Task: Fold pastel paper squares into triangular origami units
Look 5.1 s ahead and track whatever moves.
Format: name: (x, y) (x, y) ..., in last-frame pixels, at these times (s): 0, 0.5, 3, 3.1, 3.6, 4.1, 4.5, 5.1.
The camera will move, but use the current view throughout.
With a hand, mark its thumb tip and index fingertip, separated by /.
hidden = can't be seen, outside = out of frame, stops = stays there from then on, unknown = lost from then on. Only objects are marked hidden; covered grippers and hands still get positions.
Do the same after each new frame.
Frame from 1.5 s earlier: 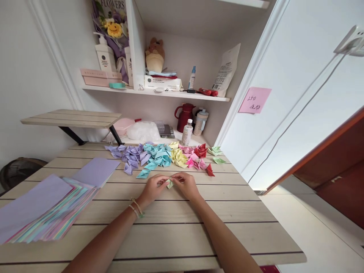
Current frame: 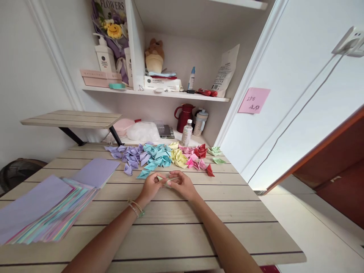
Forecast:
lavender paper square: (30, 205) (30, 205) (168, 184) (171, 181) (163, 172) (161, 169) (161, 170) (164, 172)
left hand: (168, 180)/(165, 180) (167, 178)/(164, 175) (168, 186)/(160, 164) (167, 187)/(163, 167) (160, 173)/(154, 168) (161, 174)/(161, 170) (166, 180)/(164, 175) (165, 177)/(167, 179)
right hand: (169, 183)/(170, 176) (173, 180)/(172, 176) (184, 172)/(183, 171) (184, 173)/(184, 170) (175, 175)/(175, 169) (169, 184)/(172, 165) (172, 182)/(172, 179) (170, 179)/(170, 177)

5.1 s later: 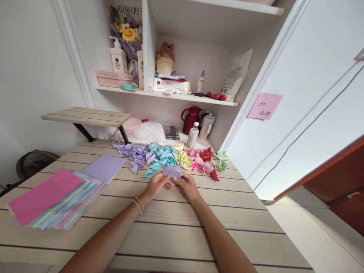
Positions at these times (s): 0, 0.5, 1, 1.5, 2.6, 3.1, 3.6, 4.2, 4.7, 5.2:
lavender paper square: (172, 172) (173, 170) (175, 176) (176, 179) (173, 189) (175, 180) (174, 178) (171, 176) (176, 178) (173, 176)
left hand: (171, 177)/(172, 179) (171, 180)/(171, 172) (170, 177)/(169, 173) (170, 178)/(171, 177) (172, 181)/(171, 177) (171, 179)/(170, 176) (173, 184)/(171, 175) (170, 177)/(171, 174) (172, 183)/(177, 173) (169, 177)/(170, 176)
right hand: (175, 179)/(175, 178) (177, 181)/(176, 178) (178, 178)/(180, 172) (178, 179)/(178, 171) (178, 188)/(173, 182) (180, 177)/(179, 177) (177, 182)/(176, 174) (177, 180)/(173, 175) (179, 178)/(175, 171) (178, 176)/(177, 176)

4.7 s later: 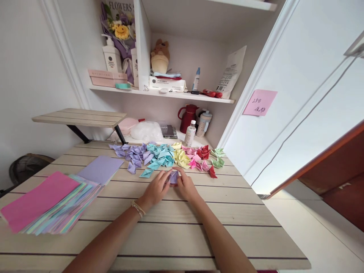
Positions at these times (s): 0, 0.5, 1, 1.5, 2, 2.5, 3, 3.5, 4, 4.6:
left hand: (170, 182)/(174, 172) (167, 176)/(168, 176) (169, 180)/(168, 174) (168, 178)/(169, 174) (170, 181)/(173, 172) (170, 180)/(170, 172) (170, 181)/(172, 183) (168, 179)/(169, 180) stops
right hand: (177, 177)/(173, 171) (176, 175)/(175, 176) (173, 180)/(172, 175) (173, 179)/(171, 179) (174, 182)/(170, 174) (177, 178)/(174, 177) (175, 181)/(172, 181) (173, 183)/(171, 179) stops

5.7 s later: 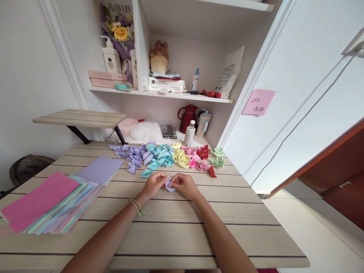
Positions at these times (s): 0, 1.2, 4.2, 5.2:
bright pink paper square: (42, 200) (42, 200) (166, 182) (167, 170)
right hand: (169, 186)/(172, 184) (170, 184)/(171, 176) (182, 172)/(182, 171) (175, 175)/(184, 163)

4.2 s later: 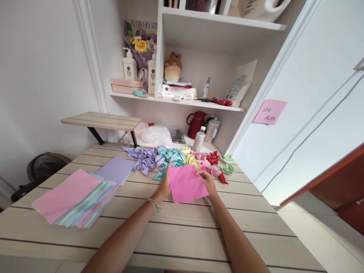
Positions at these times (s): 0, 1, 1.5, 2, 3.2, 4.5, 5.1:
bright pink paper square: (187, 184) (185, 172) (183, 169) (186, 167) (183, 171) (189, 180) (190, 179)
right hand: (196, 175)/(196, 175) (190, 178)/(197, 167) (190, 178)/(188, 178) (192, 177)/(191, 176) (186, 184)/(187, 171) (190, 178)/(186, 176) (190, 182)/(190, 174)

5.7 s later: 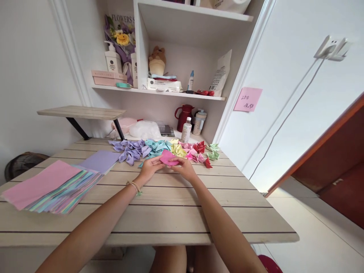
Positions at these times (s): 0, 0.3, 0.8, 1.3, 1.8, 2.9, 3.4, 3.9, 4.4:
bright pink paper square: (168, 159) (168, 155) (169, 159) (169, 164) (172, 168) (172, 162) (170, 163) (166, 162) (163, 161)
left hand: (165, 166)/(164, 155) (165, 165)/(163, 157) (164, 163)/(162, 159) (164, 163)/(165, 162) (166, 164)/(168, 163) (165, 164)/(165, 162) stops
right hand: (169, 168)/(170, 162) (172, 164)/(172, 162) (175, 160)/(174, 161) (174, 161)/(175, 165) (174, 168)/(170, 163) (175, 161)/(176, 158) (175, 162)/(172, 159) (172, 165)/(170, 159) (171, 165)/(168, 163)

